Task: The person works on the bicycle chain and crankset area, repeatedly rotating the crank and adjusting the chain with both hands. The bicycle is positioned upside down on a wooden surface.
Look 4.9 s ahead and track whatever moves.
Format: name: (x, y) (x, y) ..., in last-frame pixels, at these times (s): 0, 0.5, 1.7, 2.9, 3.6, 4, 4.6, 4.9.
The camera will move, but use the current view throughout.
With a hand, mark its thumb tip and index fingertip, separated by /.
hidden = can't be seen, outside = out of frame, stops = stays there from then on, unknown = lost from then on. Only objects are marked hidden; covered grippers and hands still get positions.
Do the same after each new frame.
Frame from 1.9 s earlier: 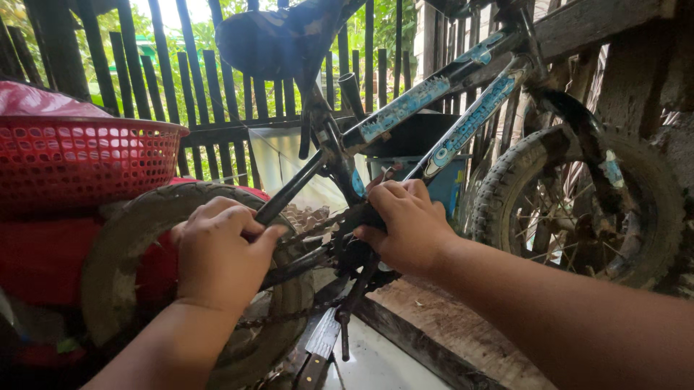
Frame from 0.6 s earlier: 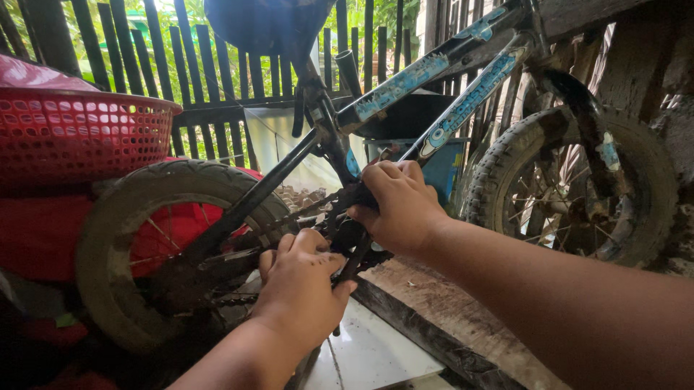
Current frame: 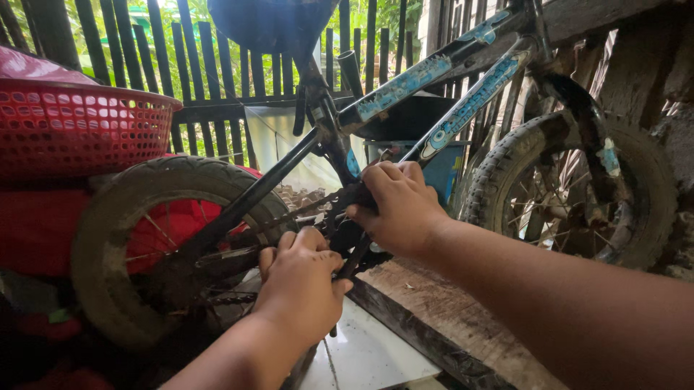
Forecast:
dark metal bicycle chain: (306, 209) (306, 208) (306, 288) stops
left hand: (346, 288)/(343, 266) (344, 288)/(338, 273) (265, 191)/(254, 181) stops
right hand: (349, 214)/(363, 186) (348, 230)/(363, 180) (345, 228)/(360, 177) (357, 233)/(405, 216) (372, 218)/(397, 207) (397, 218)/(397, 217) (400, 219)/(397, 211) (397, 230)/(406, 222)

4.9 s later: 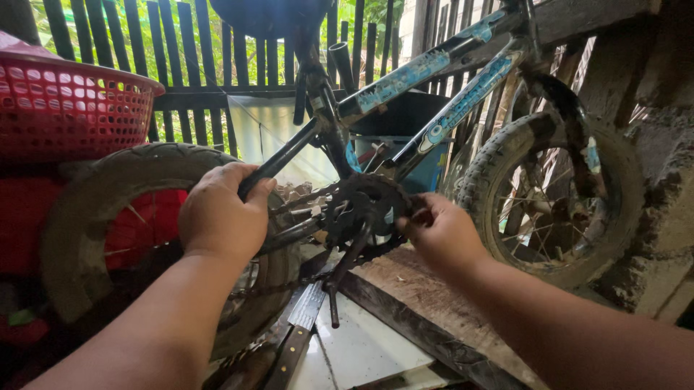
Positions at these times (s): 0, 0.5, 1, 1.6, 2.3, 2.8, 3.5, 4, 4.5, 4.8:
right hand: (399, 224)/(407, 216) (403, 232)/(399, 222) (399, 236)/(407, 230) (403, 234)/(408, 229) (394, 246)/(397, 250) (392, 247)/(394, 244) (403, 228)/(406, 235) (400, 229)/(405, 237) (397, 247)/(394, 249) (393, 245)/(394, 253)

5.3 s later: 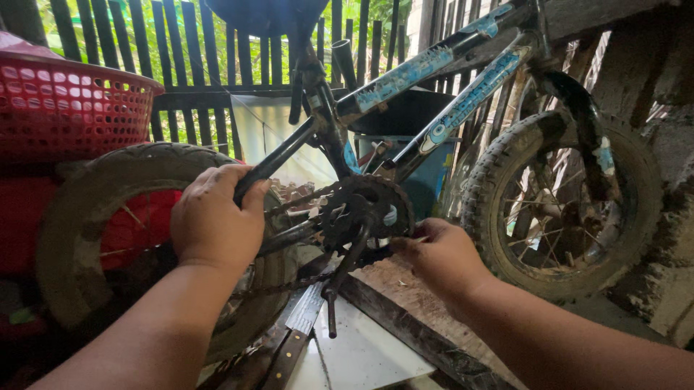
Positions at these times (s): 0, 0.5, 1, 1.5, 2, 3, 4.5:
dark metal bicycle chain: (308, 282) (310, 280) (309, 282) (311, 283) (310, 286) (286, 292) (292, 290)
left hand: (263, 183)/(250, 175) (264, 181)/(249, 174) (264, 184)/(248, 176) (264, 183)/(248, 173) (266, 184)/(248, 174) (67, 236)/(173, 273) (231, 242)/(185, 194)
right hand: (395, 241)/(400, 244) (403, 208)/(418, 165) (375, 207)/(382, 166) (381, 201)/(383, 175) (378, 186)/(383, 181) (380, 183)/(379, 181) (343, 259)/(357, 194)

